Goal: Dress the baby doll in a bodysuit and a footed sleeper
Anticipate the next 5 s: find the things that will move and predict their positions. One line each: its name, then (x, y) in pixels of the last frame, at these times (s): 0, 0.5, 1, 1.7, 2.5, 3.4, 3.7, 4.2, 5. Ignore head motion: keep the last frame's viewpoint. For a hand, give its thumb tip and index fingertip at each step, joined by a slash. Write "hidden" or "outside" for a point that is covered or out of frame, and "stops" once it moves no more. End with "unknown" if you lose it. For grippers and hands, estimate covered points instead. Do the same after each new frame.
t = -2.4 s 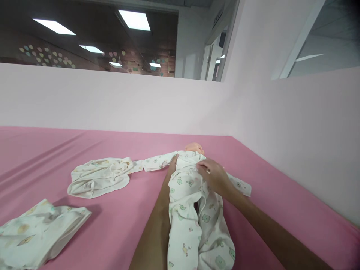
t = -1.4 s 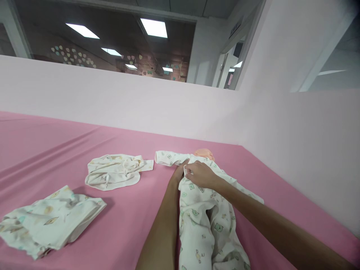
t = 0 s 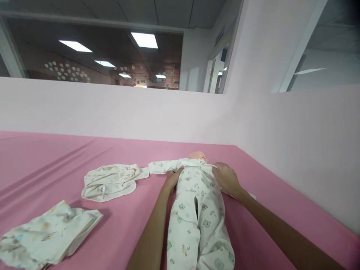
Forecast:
white baby top with green print: (193, 164) (198, 170) (198, 174) (201, 174) (198, 176) (202, 171) (203, 173) (198, 179) (197, 180)
left hand: (183, 168)/(181, 171) (176, 177)/(176, 175) (169, 189)/(169, 194) (184, 182)/(182, 187) (171, 188)/(171, 191) (188, 175)/(188, 181) (197, 190)/(196, 199) (193, 166)/(195, 170) (196, 164)/(195, 163)
right hand: (216, 168)/(213, 170) (216, 190)/(213, 188) (223, 195)/(222, 192) (222, 195)/(218, 193) (222, 193)/(224, 198) (215, 187)/(215, 192) (206, 192)/(210, 201) (201, 161)/(202, 162) (205, 162)/(203, 165)

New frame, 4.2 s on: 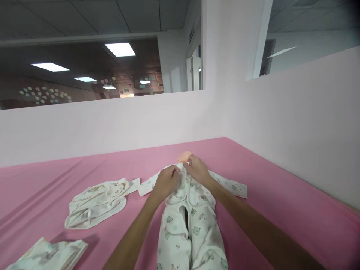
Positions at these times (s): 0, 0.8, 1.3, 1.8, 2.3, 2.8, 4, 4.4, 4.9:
white baby top with green print: (186, 184) (188, 184) (188, 185) (186, 186) (186, 187) (187, 187) (186, 181) (189, 183) (187, 171)
left hand: (177, 173)/(181, 175) (183, 168)/(183, 167) (184, 166)/(187, 168) (179, 167)/(181, 165) (181, 173)/(184, 172) (187, 176)/(188, 169) (182, 178)/(183, 170) (186, 185)/(189, 183) (164, 168)/(161, 176)
right hand: (187, 164)/(188, 165) (194, 164)/(192, 167) (191, 164)/(190, 168) (182, 170)/(186, 169) (192, 171)/(192, 176) (192, 172)/(192, 176) (193, 183)/(195, 187) (194, 180)/(195, 184) (206, 169)/(207, 174)

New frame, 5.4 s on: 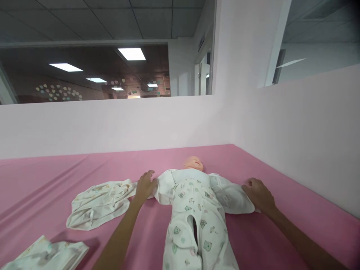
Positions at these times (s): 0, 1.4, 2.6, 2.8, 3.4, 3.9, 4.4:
white baby top with green print: (211, 186) (168, 196) (217, 190) (220, 188) (229, 192) (234, 190) (240, 200)
left hand: (154, 180)/(155, 175) (152, 189)/(151, 191) (149, 184)/(150, 191) (147, 180)/(149, 186) (215, 178)/(213, 181) (213, 187)/(209, 183) (215, 185)/(213, 180)
right hand: (245, 187)/(245, 188) (174, 183)/(169, 175) (157, 195)/(149, 190) (187, 192)/(181, 190) (248, 192)/(250, 197) (273, 184)/(271, 187) (239, 181)/(245, 182)

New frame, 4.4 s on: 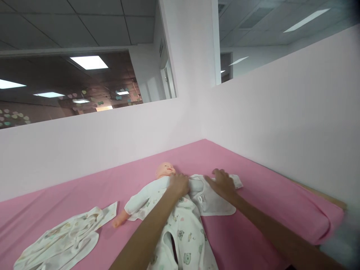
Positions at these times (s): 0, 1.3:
left hand: (188, 187)/(186, 182) (201, 181)/(198, 175)
right hand: (208, 176)/(214, 175) (215, 185)/(216, 186)

